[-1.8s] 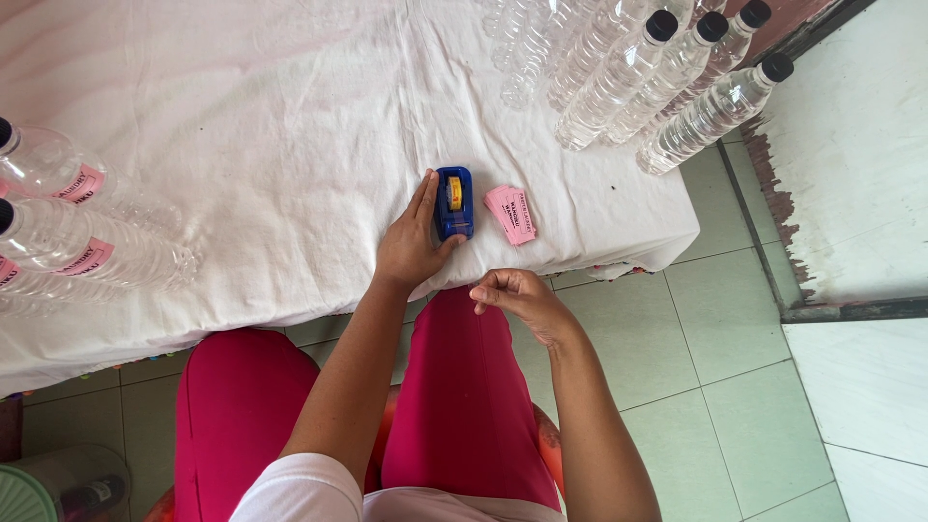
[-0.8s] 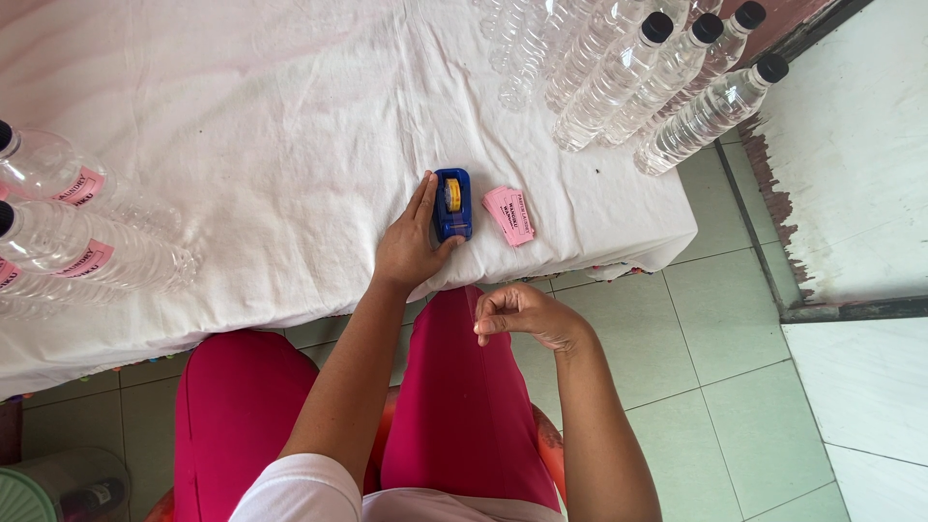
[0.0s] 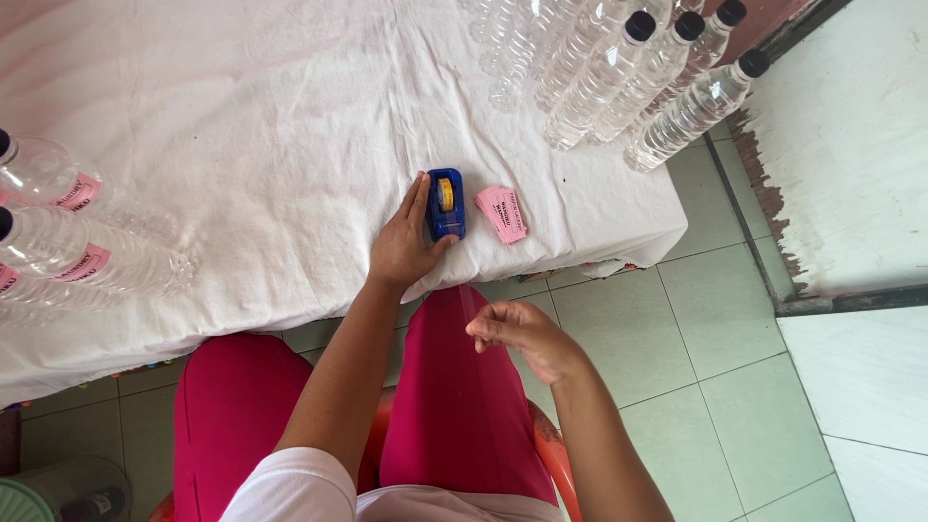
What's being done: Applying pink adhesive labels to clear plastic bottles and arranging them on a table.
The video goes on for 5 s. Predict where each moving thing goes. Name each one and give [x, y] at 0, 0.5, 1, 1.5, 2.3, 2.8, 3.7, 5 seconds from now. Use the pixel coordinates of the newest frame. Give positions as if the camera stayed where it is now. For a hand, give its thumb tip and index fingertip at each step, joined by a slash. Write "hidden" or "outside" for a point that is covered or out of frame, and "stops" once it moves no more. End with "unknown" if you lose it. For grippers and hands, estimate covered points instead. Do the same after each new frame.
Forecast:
pink printed paper label: [505, 213] [505, 213] [505, 213] [505, 213] [505, 213] [505, 213] [505, 213] [465, 215]
strip of clear adhesive tape: [463, 287] [466, 302] [465, 303] [464, 301] [441, 280] [370, 270] [321, 282] [344, 295]
left hand: [456, 240]/[428, 176] [418, 246]/[409, 180] [459, 237]/[455, 240] [454, 236]/[456, 240] [414, 210]/[415, 206] [310, 212]/[314, 207] [286, 227]/[296, 207] [333, 257]/[339, 230]
right hand: [477, 325]/[483, 338] [475, 355]/[482, 368] [470, 355]/[479, 367] [470, 353]/[475, 364] [460, 349]/[461, 343] [410, 343]/[416, 322] [430, 294]/[428, 291] [472, 223]/[480, 209]

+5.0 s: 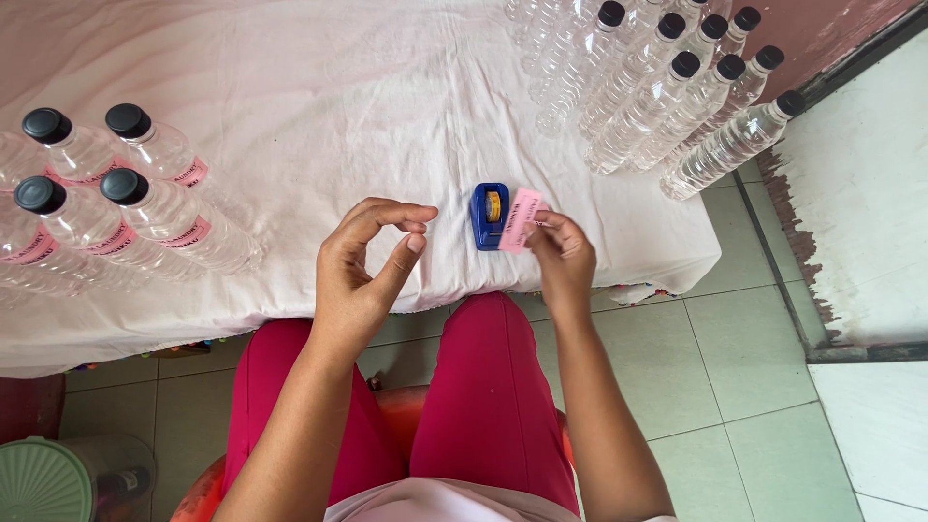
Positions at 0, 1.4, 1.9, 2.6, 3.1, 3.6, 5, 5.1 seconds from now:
pink printed paper label: [519, 220] [430, 280] [436, 288] [449, 270] [457, 276] stops
strip of clear adhesive tape: [431, 267] [430, 277] [433, 284] [432, 260] [441, 263] [441, 270] [451, 275] [452, 275]
left hand: [425, 233]/[433, 211] [429, 243]/[433, 218] [423, 257]/[401, 187] [384, 257]/[359, 197] [395, 276]/[386, 220] [402, 292]/[391, 234] [443, 266]/[443, 273] [445, 267]/[442, 275]
right hand: [525, 228]/[532, 216] [441, 283]/[437, 265] [446, 287]/[439, 269] [463, 288]/[472, 241] [467, 290]/[474, 244] [460, 296]/[464, 257] [465, 292]/[467, 251] [465, 294]/[468, 246]

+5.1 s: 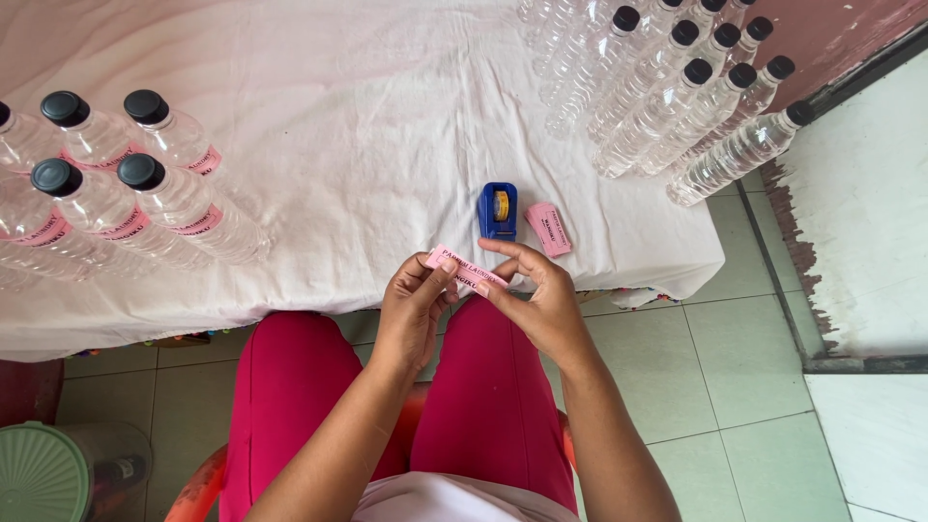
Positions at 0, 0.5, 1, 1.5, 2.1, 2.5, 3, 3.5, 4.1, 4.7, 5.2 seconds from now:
clear plastic bottle with black cap: [648, 125] [648, 125] [648, 125] [633, 123] [445, 181] [409, 204] [411, 205] stops
pink printed paper label: [465, 271] [450, 257] [452, 256] [450, 259] [393, 287] [380, 291] [385, 288] [394, 287] [442, 299] [440, 295] [431, 243]
strip of clear adhesive tape: [463, 270] [453, 259] [464, 263] [463, 267] [408, 293] [394, 298] [398, 300] [402, 296] [421, 293] [412, 286] [407, 233]
left hand: [456, 261]/[452, 270] [439, 246]/[434, 256] [437, 249]/[436, 252] [437, 253]/[439, 256] [381, 278]/[381, 283] [369, 283]/[369, 285] [374, 276]/[365, 255] [379, 279]/[331, 237] [366, 283]/[357, 254] [344, 264]/[350, 245] [353, 204]/[350, 197]
right hand: [476, 289]/[480, 242] [491, 276]/[501, 215] [690, 81]/[723, 47] [649, 91]/[672, 69] [455, 143]/[468, 105] [400, 174]/[408, 144] [390, 195]/[404, 130] [410, 338]/[418, 293] [447, 315]/[450, 302] [445, 311]/[450, 304] [441, 258]/[449, 259]

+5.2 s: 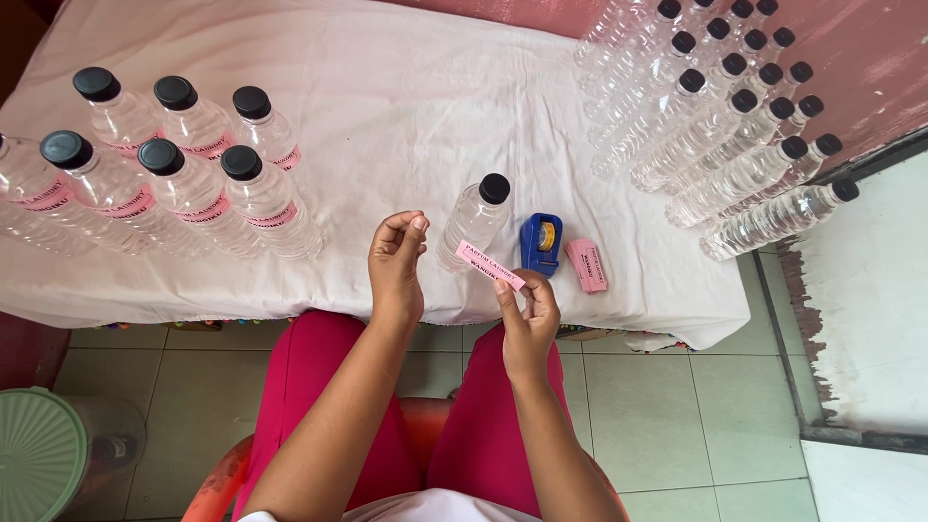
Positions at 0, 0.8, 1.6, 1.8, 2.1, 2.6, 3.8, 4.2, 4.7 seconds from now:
pink printed paper label: [490, 267] [487, 243] [491, 242] [492, 243] [491, 245] [491, 239] [473, 238] [471, 242] [469, 245]
strip of clear adhesive tape: [468, 254] [468, 232] [474, 235] [477, 236] [478, 242] [485, 239] [477, 240] stops
left hand: [421, 219]/[417, 212] [429, 192]/[426, 188] [452, 187]/[448, 182] [455, 186]/[451, 178] [465, 183]/[430, 149] [465, 225]/[460, 191] [496, 250]/[464, 190] [492, 252]/[458, 193] [490, 256]/[457, 196]
right hand: [499, 282]/[505, 284] [496, 255]/[503, 257] [506, 250]/[509, 249] [507, 249]/[510, 248] [506, 250]/[509, 249] [506, 243]/[509, 239] [489, 238]/[500, 230] [499, 228]/[503, 223] [501, 222]/[506, 215]

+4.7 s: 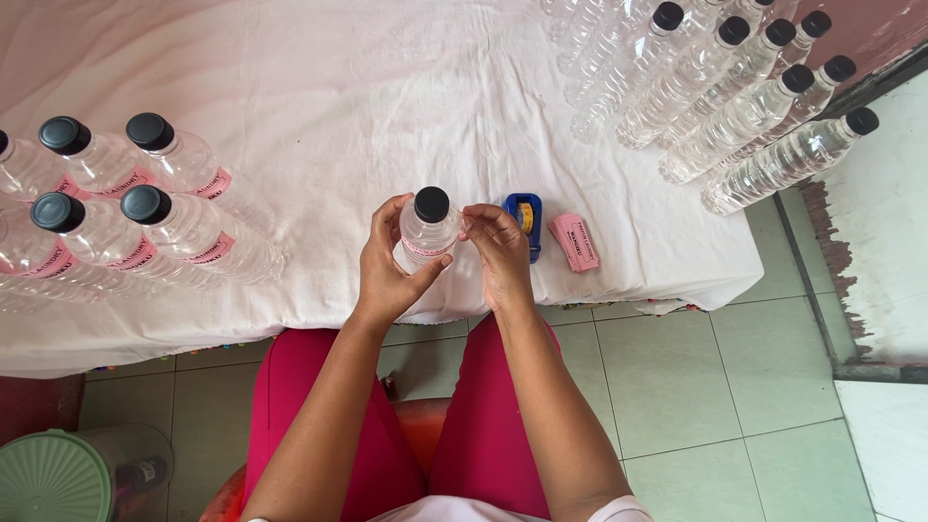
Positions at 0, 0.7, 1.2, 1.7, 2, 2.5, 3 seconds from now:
clear plastic bottle with black cap: [426, 232] [429, 233] [429, 229] [431, 227] [433, 227] [432, 235] [413, 252]
strip of clear adhesive tape: [436, 249] [434, 250] [430, 245] [430, 242] [430, 241] [432, 239] [414, 255]
left hand: [453, 259]/[406, 198] [451, 259]/[407, 199] [453, 257]/[408, 194] [454, 257]/[410, 194] [453, 260]/[412, 195] [439, 281]/[396, 224] [379, 347]/[371, 306]
right hand: [462, 218]/[468, 208] [463, 217]/[465, 212] [461, 212]/[458, 204] [461, 204]/[452, 196] [473, 196]/[465, 186] [431, 258]/[470, 194] [426, 235]/[407, 194]

